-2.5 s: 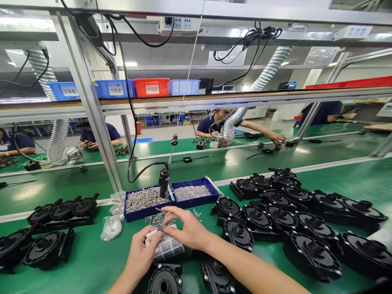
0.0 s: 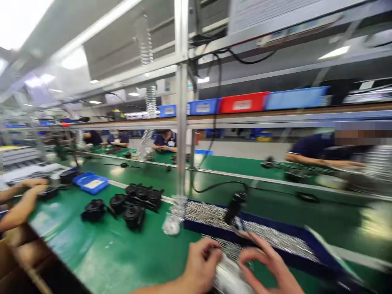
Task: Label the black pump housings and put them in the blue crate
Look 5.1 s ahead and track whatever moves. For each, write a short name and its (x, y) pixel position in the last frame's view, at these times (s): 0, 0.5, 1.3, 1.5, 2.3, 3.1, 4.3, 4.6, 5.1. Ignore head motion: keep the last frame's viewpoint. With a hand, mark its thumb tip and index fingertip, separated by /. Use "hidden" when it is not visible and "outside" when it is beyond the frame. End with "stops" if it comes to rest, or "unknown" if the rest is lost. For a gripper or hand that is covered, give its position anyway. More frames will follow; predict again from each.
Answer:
roll of silver labels: (232, 278) (241, 275) stops
black pump housing: hidden outside outside outside outside outside (212, 279) stops
left hand: (224, 253)/(224, 254) outside/(236, 276) (228, 276)/(225, 246) (227, 275)/(225, 245) (227, 276)/(225, 248) (219, 291)/(228, 261) outside/(296, 292) outside/(295, 293) outside

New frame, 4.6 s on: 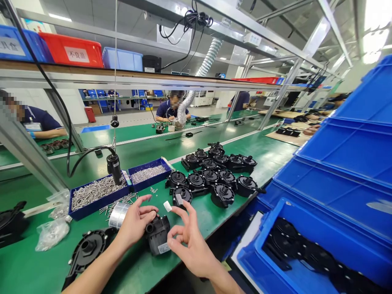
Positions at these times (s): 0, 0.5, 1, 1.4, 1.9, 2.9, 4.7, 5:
black pump housing: (158, 234) (158, 235) (158, 235) (160, 238) (130, 256) (128, 272) stops
black pump housing: (182, 196) (182, 196) (182, 196) (182, 196) (180, 200) (162, 226) (167, 212) (163, 220)
left hand: (160, 211)/(152, 197) (159, 211)/(152, 198) (160, 212)/(153, 198) (159, 217)/(155, 200) (127, 252)/(148, 216) (153, 219)/(160, 201) (160, 227)/(162, 202) (151, 222)/(158, 200)
right hand: (170, 239)/(181, 203) (170, 235)/(180, 201) (174, 238)/(180, 212) (158, 254)/(175, 209) (181, 193)/(194, 173) (170, 228)/(175, 199) unknown

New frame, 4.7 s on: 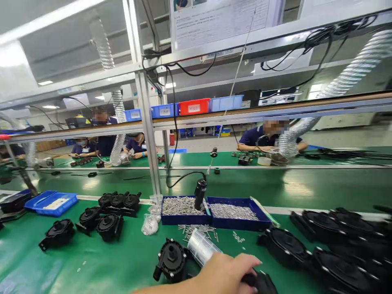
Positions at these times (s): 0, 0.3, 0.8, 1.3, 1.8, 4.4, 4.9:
black pump housing: (260, 283) (257, 292) (246, 284) outside outside outside outside
left hand: outside/(258, 262) (240, 279)/(251, 253) (237, 282)/(246, 244) (243, 278)/(251, 246) (245, 279)/(254, 248) unknown

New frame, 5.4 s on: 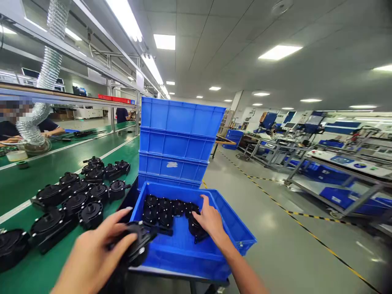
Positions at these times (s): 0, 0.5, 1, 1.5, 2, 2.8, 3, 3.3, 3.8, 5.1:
black pump housing: (132, 245) (188, 211) hidden hidden hidden hidden hidden hidden hidden hidden
black pump housing: (198, 226) (202, 234) hidden hidden hidden hidden hidden hidden hidden hidden
black pump housing: (91, 215) (91, 215) (91, 215) (73, 242) outside outside outside outside outside hidden
black pump housing: (52, 229) (52, 229) (52, 229) (52, 229) (52, 229) (52, 229) (52, 229) (52, 229) (52, 229) outside
left hand: (145, 229)/(141, 208) (185, 217)/(184, 205) (126, 207)/(130, 188) (65, 237)/(66, 215) outside outside outside outside outside outside/(1, 285)
right hand: (196, 212)/(201, 197) (203, 220)/(205, 207) (189, 210)/(196, 198) (99, 235)/(103, 243) outside outside outside outside/(15, 279) outside outside/(6, 260)

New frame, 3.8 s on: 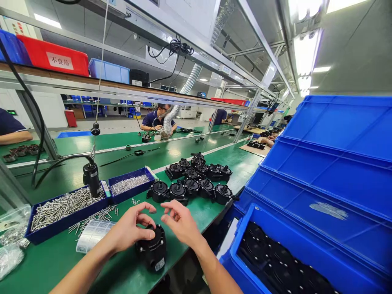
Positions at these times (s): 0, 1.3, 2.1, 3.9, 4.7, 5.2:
roll of silver labels: (95, 237) (95, 237) (95, 237) hidden (112, 242) (100, 243)
black pump housing: (152, 247) hidden hidden (271, 273) hidden hidden
black pump housing: (178, 193) (165, 232) (159, 233) outside hidden hidden
left hand: (153, 237)/(153, 213) (150, 250)/(174, 217) (153, 244)/(166, 207) (261, 258)/(283, 252) (119, 217)/(125, 209) (91, 239)/(92, 216)
right hand: (161, 218)/(160, 208) (165, 209)/(165, 200) (164, 233)/(173, 246) outside unknown

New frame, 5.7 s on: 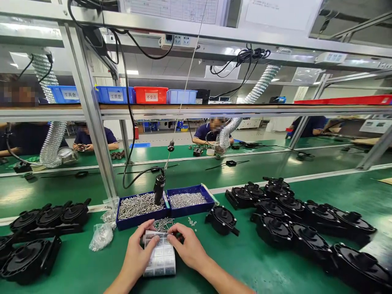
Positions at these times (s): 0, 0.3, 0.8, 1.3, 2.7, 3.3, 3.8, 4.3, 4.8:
roll of silver labels: (159, 254) (162, 255) (161, 254) (164, 254) hidden hidden (149, 242) stops
black pump housing: (222, 220) (222, 220) (222, 220) (222, 220) hidden hidden (179, 269) stops
right hand: (170, 236)/(168, 237) (171, 231)/(171, 237) (173, 237)/(166, 237) (174, 231)/(171, 215) unknown

